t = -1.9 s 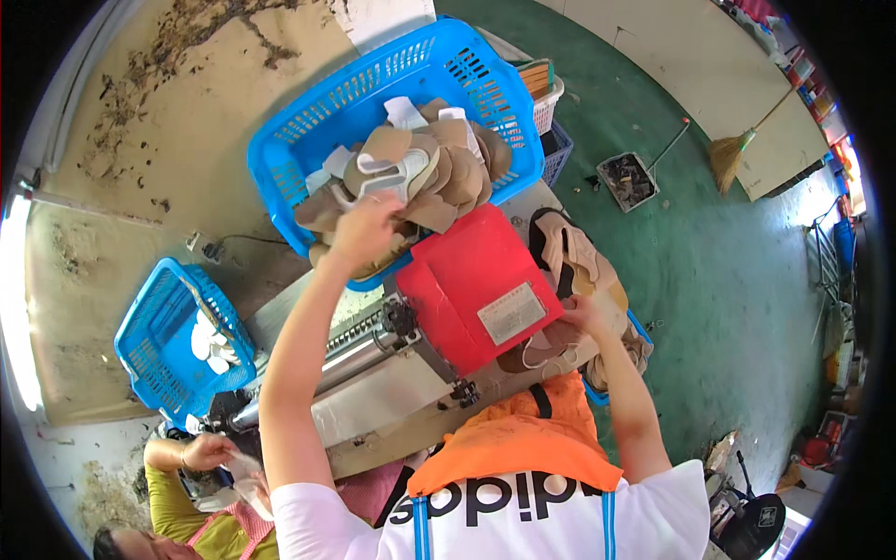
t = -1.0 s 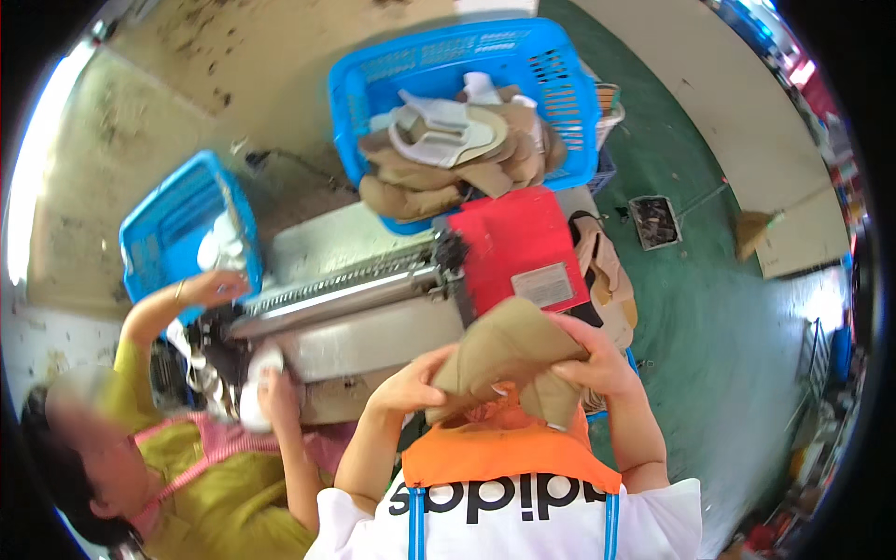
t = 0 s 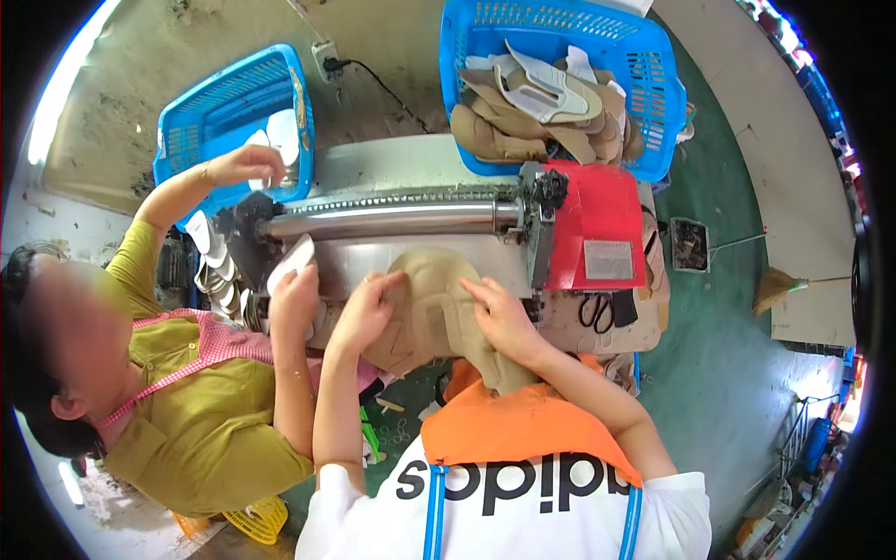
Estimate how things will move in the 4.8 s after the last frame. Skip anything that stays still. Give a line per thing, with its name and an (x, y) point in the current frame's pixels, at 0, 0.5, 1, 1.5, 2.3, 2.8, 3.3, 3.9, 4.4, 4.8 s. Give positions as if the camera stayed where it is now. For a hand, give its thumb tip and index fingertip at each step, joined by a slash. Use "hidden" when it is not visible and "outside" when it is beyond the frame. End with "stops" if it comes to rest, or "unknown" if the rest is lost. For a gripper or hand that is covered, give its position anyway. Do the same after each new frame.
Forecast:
tan shoe upper with white lining: (434, 311) (424, 284) (422, 115) outside (532, 88) (652, 148) hidden hidden hidden hidden
left hand: (384, 306)/(403, 277) (387, 222)/(374, 199) (405, 89)/(403, 63) outside (553, 65)/(568, 63) (666, 137)/(668, 123) (578, 406)/(577, 402) (561, 381)/(560, 380) (578, 388)/(572, 388) (580, 385)/(579, 385)
right hand: (479, 309)/(464, 283) (467, 280)/(464, 255) (540, 346)/(530, 342) (627, 350)/(624, 345) (568, 463)/(563, 466) (586, 456)/(582, 457) (586, 426)/(595, 427) (604, 396)/(610, 388) (595, 398)/(607, 380) (596, 397)/(607, 381)

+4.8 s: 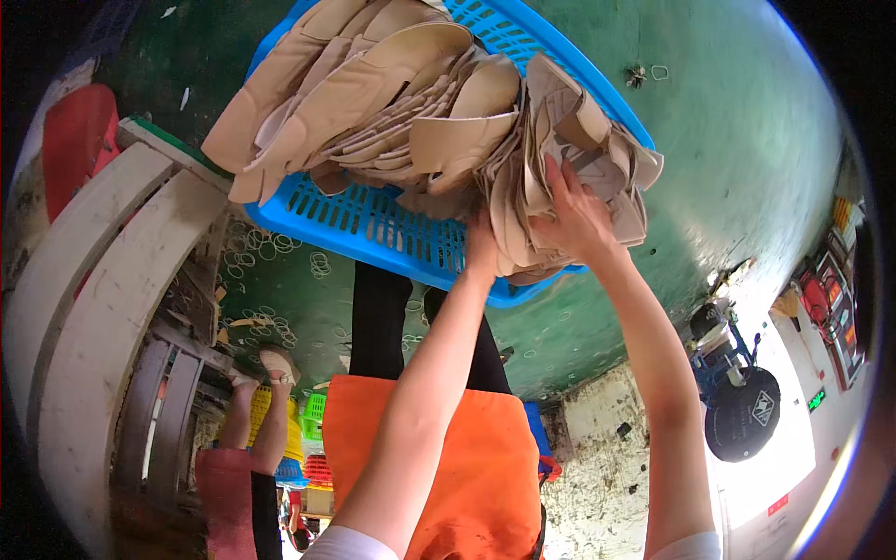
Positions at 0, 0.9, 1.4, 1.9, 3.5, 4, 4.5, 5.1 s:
stack of tan shoe uppers: (567, 171) (577, 181) (575, 179) (578, 175) (721, 342) outside outside hidden
left hand: (503, 207)/(508, 195) (517, 217)/(500, 195) (536, 211)/(541, 202) (548, 207)/(528, 177) (643, 384)/(624, 330) outside outside outside
right hand: (558, 217)/(565, 161) (581, 220)/(583, 171) (570, 208)/(581, 161) (561, 217)/(569, 166) (711, 434)/(698, 394) outside unknown

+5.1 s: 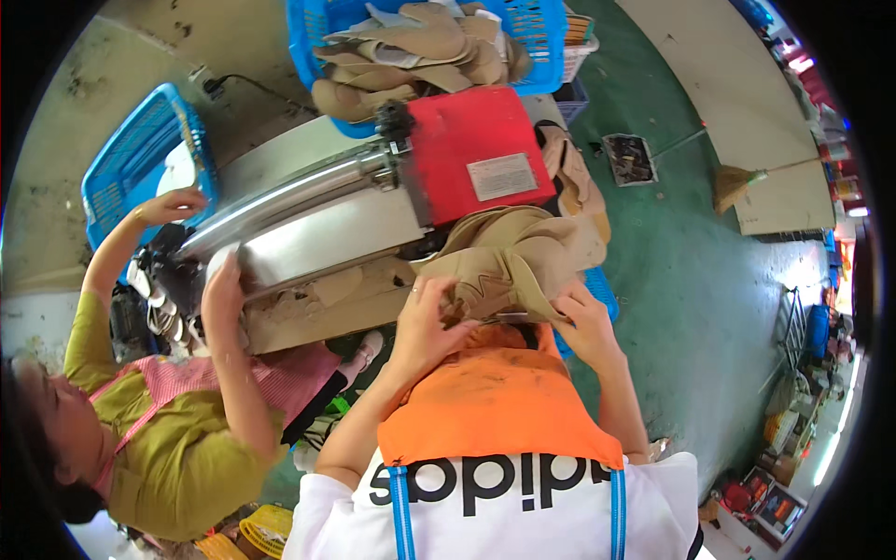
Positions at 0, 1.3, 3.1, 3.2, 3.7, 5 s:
tan shoe upper with white lining: (497, 284) (332, 258) (416, 33) stops
tan shoe upper with white lining: hidden hidden hidden hidden (532, 267) (336, 285)
left hand: (477, 324)/(466, 287) (266, 213)/(247, 201) (434, 259)/(446, 269) (436, 255)/(448, 265) (444, 241)/(450, 246) (287, 296)/(288, 269)
right hand: (555, 314)/(554, 301) (361, 264)/(349, 241) (544, 281)/(575, 241) (545, 281)/(574, 242) (548, 292)/(568, 262) (360, 283)/(350, 251)

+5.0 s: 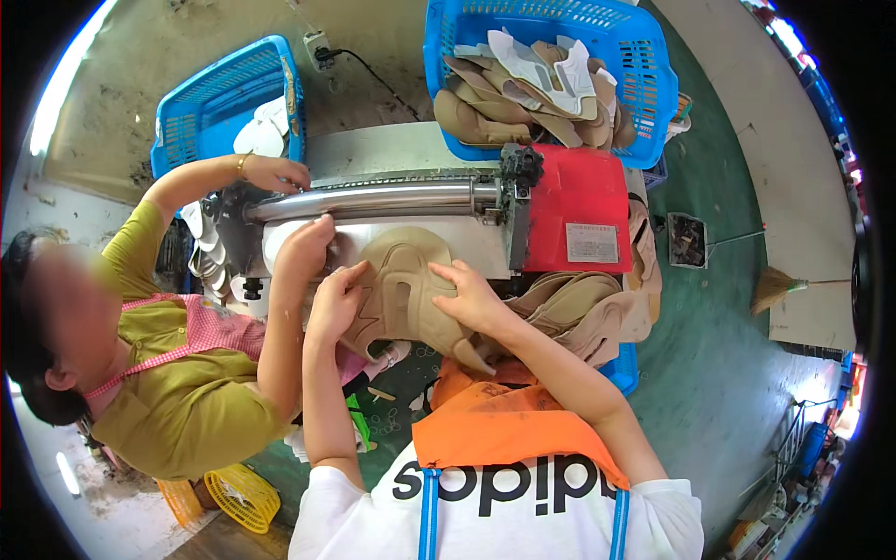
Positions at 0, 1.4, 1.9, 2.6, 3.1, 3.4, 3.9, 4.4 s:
tan shoe upper with white lining: (406, 291) outside (527, 70) (527, 70) (527, 70) (527, 70) (527, 70) hidden
tan shoe upper with white lining: hidden hidden (573, 338) (399, 297) (393, 259) (412, 179) outside (535, 68)
left hand: (356, 287)/(364, 261) outside (605, 201)/(618, 165) (348, 286)/(353, 261) (343, 211)/(343, 187) (388, 168)/(370, 171) outside (543, 269)/(572, 222)
right hand: (434, 298)/(431, 265) (567, 367)/(563, 358) (616, 341)/(627, 329) (432, 295)/(419, 274) (427, 267)/(422, 249) (460, 343)/(452, 338) (589, 334)/(614, 316) (583, 359)/(593, 351)

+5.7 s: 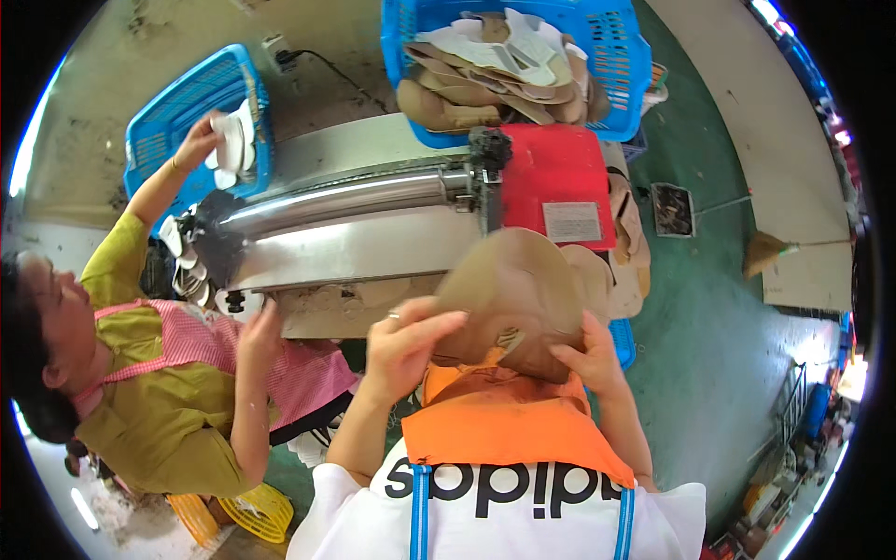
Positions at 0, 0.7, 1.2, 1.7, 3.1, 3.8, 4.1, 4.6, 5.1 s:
tan shoe upper with white lining: (507, 301) (362, 285) (364, 240) outside (506, 51) (506, 51) (506, 51) hidden hidden
tan shoe upper with white lining: hidden hidden hidden hidden (424, 287) (373, 238) (311, 88) (500, 25) (494, 43)
tan shoe upper with white lining: hidden hidden hidden hidden hidden hidden hidden (552, 307) (565, 322)
left hand: (436, 329)/(457, 313) (299, 261)/(309, 240) (341, 170)/(316, 162) outside (385, 310)/(367, 260) (350, 165)/(324, 164) (301, 72)/(284, 54) (496, 53)/(500, 9) (539, 329)/(549, 282)
right hand: (552, 350)/(554, 301) (394, 278)/(382, 262) (405, 279)/(397, 263) (566, 319)/(554, 312) (494, 315)/(482, 277) (414, 290)/(404, 280) (563, 306)/(570, 292) (585, 309)/(605, 290) (594, 338)/(596, 328)

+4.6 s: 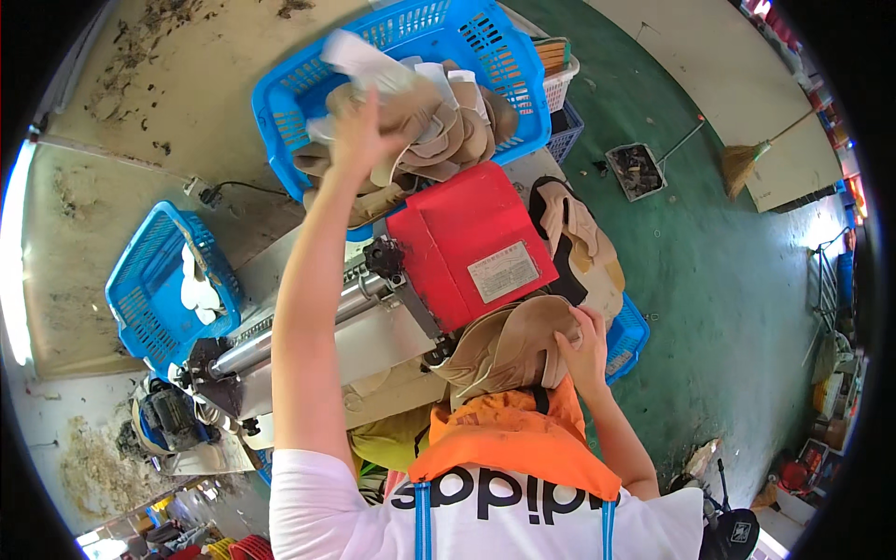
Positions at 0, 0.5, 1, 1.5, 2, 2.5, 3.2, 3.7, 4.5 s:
tan shoe upper with white lining: (381, 91) (382, 112) (382, 112) (382, 112) (382, 112) (382, 112) hidden hidden hidden
tan shoe upper with white lining: (532, 340) (539, 360) (365, 382) (350, 358) (266, 231) (336, 28) (397, 115) stops
tan shoe upper with white lining: hidden hidden hidden hidden hidden hidden (501, 365) (519, 344) (377, 378)
left hand: (387, 123)/(370, 77) (500, 389)/(494, 347) (314, 384)/(314, 366) (302, 344)/(287, 336) (239, 214)/(231, 210) (286, 31)/(273, 14) (446, 256)/(460, 196) (467, 361)/(470, 347) (320, 408)/(322, 396)
right hand: (561, 337)/(575, 312) (570, 369)/(568, 361) (387, 383)/(370, 360) (378, 355)/(367, 334) (532, 349)/(539, 329) (530, 354)/(548, 329) (538, 375)/(539, 355) (550, 329)/(565, 300) (439, 377)/(426, 340)

